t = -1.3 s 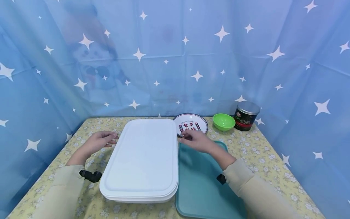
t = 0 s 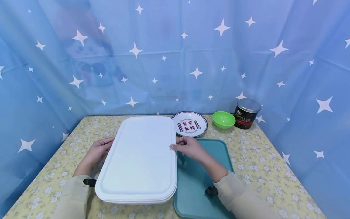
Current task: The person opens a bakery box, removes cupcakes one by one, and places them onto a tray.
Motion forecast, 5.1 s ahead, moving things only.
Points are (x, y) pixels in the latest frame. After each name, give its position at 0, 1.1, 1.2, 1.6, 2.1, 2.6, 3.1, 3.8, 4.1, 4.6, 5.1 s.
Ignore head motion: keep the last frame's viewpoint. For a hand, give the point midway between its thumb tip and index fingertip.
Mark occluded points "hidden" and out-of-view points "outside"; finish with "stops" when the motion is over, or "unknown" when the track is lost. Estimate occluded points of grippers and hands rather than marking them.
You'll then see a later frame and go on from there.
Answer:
white rectangular box lid: (141, 153) (146, 153) (146, 152) (147, 153) (146, 152) (141, 149) (120, 141) (93, 141) (82, 140) (73, 145) (76, 147)
left hand: (121, 139) (121, 139) (121, 138) (121, 138) (120, 138) (116, 136) (93, 130) (68, 131) (58, 129) (50, 133) (55, 139)
right hand: (177, 146) (180, 138) (180, 138) (180, 138) (180, 137) (176, 133) (157, 126) (132, 129) (122, 133) (112, 139) (111, 140)

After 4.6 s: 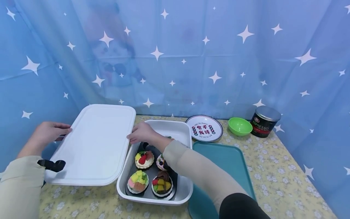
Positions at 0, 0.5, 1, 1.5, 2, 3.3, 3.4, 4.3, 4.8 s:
white rectangular box lid: (97, 141) (99, 143) (101, 147) (101, 153) stops
left hand: (75, 128) (78, 133) (82, 139) (85, 142) (89, 136) (112, 127) (117, 128) (139, 135) (139, 139)
right hand: (131, 138) (130, 138) (130, 138) (128, 137) (127, 132) (167, 127) (170, 129) (176, 142) (174, 144)

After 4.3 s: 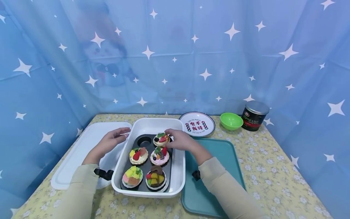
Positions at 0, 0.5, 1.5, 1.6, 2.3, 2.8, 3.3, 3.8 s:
cream cupcake with dark berry and green leaves: (161, 140) (161, 140) (161, 140) (161, 139) (162, 135) (164, 129) (172, 129) (188, 129)
right hand: (168, 138) (167, 140) (166, 140) (167, 139) (168, 135) (170, 129) (177, 131) (194, 131)

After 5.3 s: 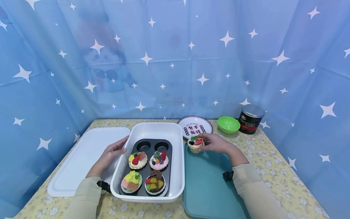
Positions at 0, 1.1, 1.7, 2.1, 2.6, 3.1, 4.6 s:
right hand: (202, 143) (198, 136) (170, 147) (163, 155) (162, 159) stops

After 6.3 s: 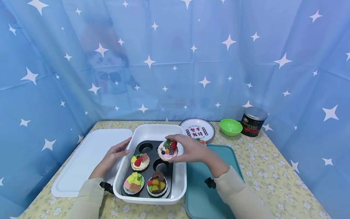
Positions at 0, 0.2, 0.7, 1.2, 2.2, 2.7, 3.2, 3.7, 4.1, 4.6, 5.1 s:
pink frosted cupcake with strawberry and berries: (167, 150) (172, 149) (187, 144) (204, 137) (219, 144) (216, 147) stops
right hand: (171, 150) (175, 149) (191, 144) (207, 137) (224, 140) (221, 144) (220, 144) (219, 144) (220, 143) (220, 139) (215, 135)

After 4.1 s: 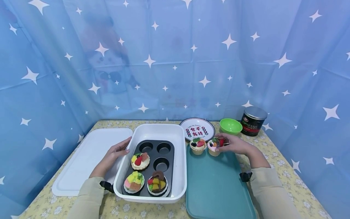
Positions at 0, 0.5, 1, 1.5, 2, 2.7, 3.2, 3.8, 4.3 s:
right hand: (220, 143) (220, 138) (215, 134) (197, 135) (171, 144) (150, 159) (147, 155) (148, 159) (147, 160)

